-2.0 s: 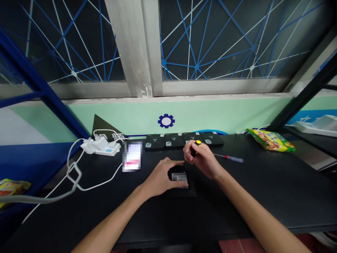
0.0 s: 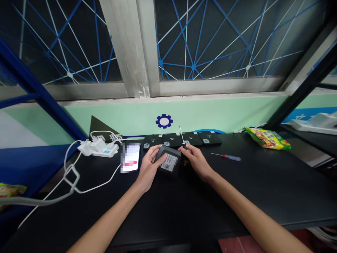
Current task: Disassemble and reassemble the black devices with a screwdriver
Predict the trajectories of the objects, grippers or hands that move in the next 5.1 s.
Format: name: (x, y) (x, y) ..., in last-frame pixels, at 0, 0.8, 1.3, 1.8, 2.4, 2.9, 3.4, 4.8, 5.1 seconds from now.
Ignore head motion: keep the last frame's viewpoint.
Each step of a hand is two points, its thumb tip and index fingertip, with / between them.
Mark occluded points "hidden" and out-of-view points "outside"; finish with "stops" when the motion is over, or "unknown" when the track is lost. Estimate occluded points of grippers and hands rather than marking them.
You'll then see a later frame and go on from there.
black square device with label: (169, 162) (170, 166) (173, 170) (173, 172) (174, 166) (175, 168) (175, 167) (176, 169) (176, 170)
yellow and black screwdriver: (184, 145) (183, 146) (182, 146) (181, 145) (187, 146) (202, 157) (209, 159) stops
left hand: (168, 154)/(165, 146) (170, 157)/(165, 152) (173, 161)/(167, 155) (177, 167)/(177, 156) (173, 162)/(168, 151) (174, 164)/(170, 155) (174, 163)/(171, 155) (177, 186)/(174, 152) (177, 188)/(173, 153)
right hand: (180, 148)/(179, 152) (179, 149)/(179, 153) (178, 150)/(178, 153) (180, 150)/(175, 150) (186, 145)/(185, 142) (204, 158)/(200, 154) (211, 161)/(207, 156) (187, 161)/(180, 154) (186, 161)/(179, 154)

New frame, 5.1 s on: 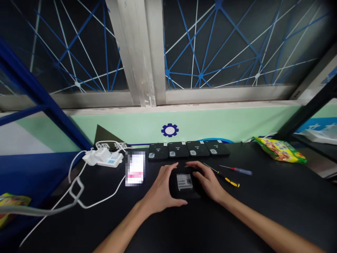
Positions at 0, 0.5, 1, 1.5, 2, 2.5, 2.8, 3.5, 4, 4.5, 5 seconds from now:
left hand: (187, 204)/(181, 165) (187, 202)/(181, 164) (188, 204)/(182, 165) (188, 205)/(181, 164) (187, 203)/(182, 164) (175, 172)/(180, 164) (176, 173)/(181, 166) (186, 199)/(184, 161) (178, 172)/(176, 160) (183, 186)/(181, 163) (192, 211)/(186, 165)
right hand: (195, 173)/(188, 165) (198, 174)/(190, 163) (199, 175)/(191, 164) (198, 175)/(191, 165) (197, 175)/(191, 166) (201, 171)/(195, 166) (200, 171)/(195, 165) (197, 171)/(193, 164) (193, 179)/(192, 164) (196, 173)/(192, 164) (191, 180)/(187, 170)

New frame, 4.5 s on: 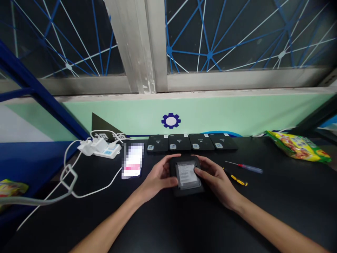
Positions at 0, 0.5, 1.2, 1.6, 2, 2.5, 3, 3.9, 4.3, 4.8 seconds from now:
black square device with label: (186, 175) (180, 181) (184, 184) (186, 180) (186, 181) (183, 180) (183, 180) (184, 180) (185, 179) (187, 178)
left hand: (181, 183)/(181, 157) (190, 211)/(185, 159) (187, 208)/(187, 161) (190, 204)/(185, 160) (194, 204)/(185, 162) (166, 164)/(171, 164) (167, 165)/(174, 164) (182, 196)/(178, 158) (179, 206)/(181, 159) (181, 201)/(179, 152)
right hand: (197, 169)/(193, 159) (191, 176)/(187, 164) (198, 167)/(190, 161) (192, 177)/(188, 161) (193, 179)/(187, 165) (197, 170)/(192, 162) (197, 170)/(193, 161) (198, 171)/(194, 161) (198, 170)/(194, 158) (196, 168)/(190, 160)

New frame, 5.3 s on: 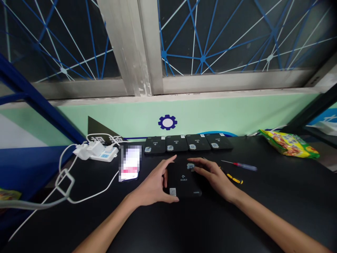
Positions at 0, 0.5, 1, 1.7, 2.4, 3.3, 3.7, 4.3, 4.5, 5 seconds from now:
left hand: (179, 202)/(176, 156) (178, 188)/(175, 157) (172, 168)/(176, 162) (178, 185)/(175, 156) (178, 202)/(179, 156) (178, 201)/(177, 156) (179, 202)/(178, 156) stops

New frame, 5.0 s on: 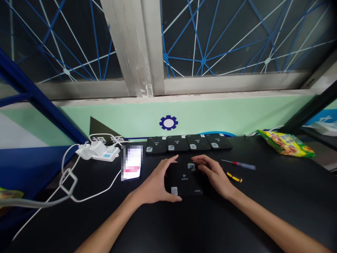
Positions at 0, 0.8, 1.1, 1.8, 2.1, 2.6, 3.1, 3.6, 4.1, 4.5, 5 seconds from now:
yellow and black screwdriver: (226, 172) (226, 172) (226, 172) (226, 172) (226, 172) (226, 172) (212, 160) (209, 167) (207, 172) (208, 172) (210, 170)
left hand: (182, 201)/(179, 156) (183, 201)/(180, 157) (182, 201)/(181, 157) (182, 201)/(185, 158) (182, 203)/(185, 158) (184, 204)/(186, 161) (185, 204)/(185, 160) (185, 201)/(185, 158) (186, 199)/(178, 152) (172, 167)/(168, 148) (185, 195)/(183, 157)
right hand: (198, 165)/(192, 160) (198, 165)/(193, 160) (199, 166)/(193, 160) (198, 164)/(192, 162) (198, 164)/(190, 161) (204, 162)/(201, 156) (212, 157)/(212, 160) (200, 160)/(198, 166) (193, 167)/(189, 169) (194, 166)/(192, 172) (196, 163)/(194, 171)

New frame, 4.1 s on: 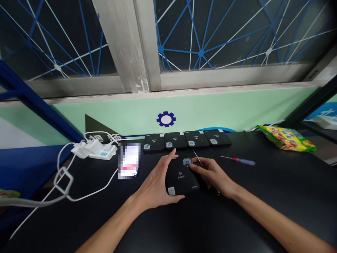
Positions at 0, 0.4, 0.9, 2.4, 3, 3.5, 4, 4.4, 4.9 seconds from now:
yellow and black screwdriver: (204, 169) (205, 169) (207, 167) (203, 163) (201, 156) (198, 157) (204, 163) (213, 168) (216, 167)
left hand: (183, 197)/(174, 149) (169, 164)/(164, 146) (182, 192)/(180, 155) (181, 194)/(176, 153) (181, 195)/(179, 157) (181, 196)/(179, 156) (181, 196)/(178, 157) (180, 203)/(180, 158) (184, 200)/(182, 161)
right hand: (190, 164)/(187, 166) (190, 163)/(190, 169) (193, 160)/(192, 168) (198, 156)/(193, 154) (199, 154)/(199, 156) (203, 154)/(204, 158) (209, 147)/(204, 156) (211, 144)/(209, 159) (208, 146)/(201, 149)

